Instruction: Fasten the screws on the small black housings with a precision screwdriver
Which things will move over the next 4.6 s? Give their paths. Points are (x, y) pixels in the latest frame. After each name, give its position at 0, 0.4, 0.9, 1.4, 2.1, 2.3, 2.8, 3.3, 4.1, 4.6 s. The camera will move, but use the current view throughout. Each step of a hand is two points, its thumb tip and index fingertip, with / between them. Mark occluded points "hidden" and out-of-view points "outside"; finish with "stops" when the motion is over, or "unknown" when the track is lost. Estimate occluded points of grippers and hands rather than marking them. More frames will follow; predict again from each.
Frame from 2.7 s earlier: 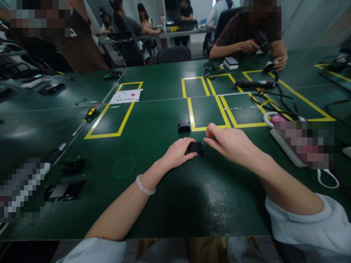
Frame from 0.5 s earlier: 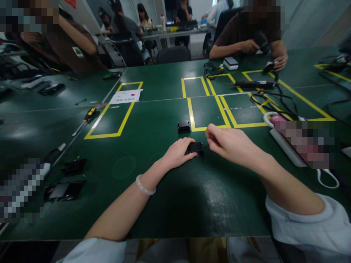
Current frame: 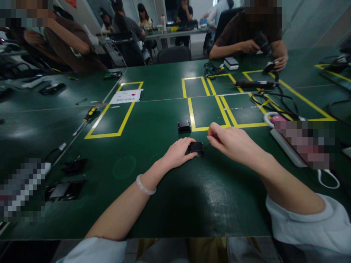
small precision screwdriver: (210, 141) (210, 140) (210, 140) (209, 141) (210, 139) (209, 142) (209, 141) (210, 140) (201, 143) (191, 141)
right hand: (209, 137)/(211, 136) (211, 140)/(210, 137) (211, 141)/(210, 138) (209, 140)/(210, 138) (207, 140)/(209, 138) (208, 139)/(210, 138) (211, 140)/(210, 140) (211, 141)/(210, 140) (202, 139)/(203, 139) (191, 140)/(191, 139)

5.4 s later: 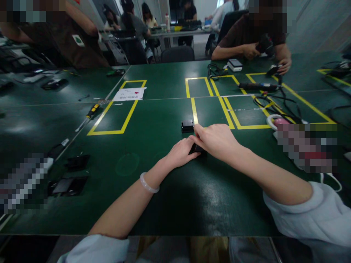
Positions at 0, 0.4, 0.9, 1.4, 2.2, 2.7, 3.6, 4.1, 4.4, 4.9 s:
right hand: (192, 136)/(198, 133) (189, 145)/(190, 144) (194, 139)/(196, 139) (193, 139)/(199, 138) (197, 139)/(197, 138) stops

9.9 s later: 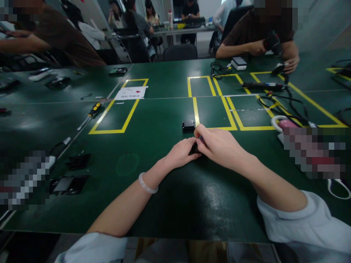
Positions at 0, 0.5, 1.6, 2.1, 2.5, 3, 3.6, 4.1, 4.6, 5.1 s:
right hand: (197, 140)/(197, 138) (197, 139)/(197, 138) (196, 141)/(196, 138) (197, 141)/(197, 138) (197, 141)/(196, 138) (198, 141)/(196, 138) (200, 133)/(200, 132) (198, 134)/(199, 133) (194, 132)/(196, 130) (194, 131)/(192, 130)

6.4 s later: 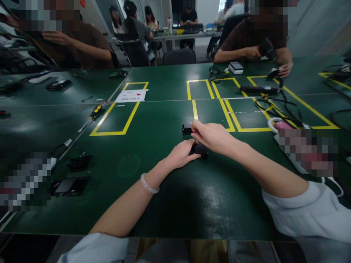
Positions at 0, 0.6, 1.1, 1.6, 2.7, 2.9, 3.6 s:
small precision screwdriver: (196, 135) (199, 134) (199, 133) (200, 133) (200, 133) (200, 133) (203, 131)
right hand: (193, 134)/(193, 131) (196, 134)/(196, 131) (197, 134)/(197, 131) (197, 133)/(197, 131) (198, 133)/(198, 131) (198, 132)/(198, 131) (201, 129)/(201, 128)

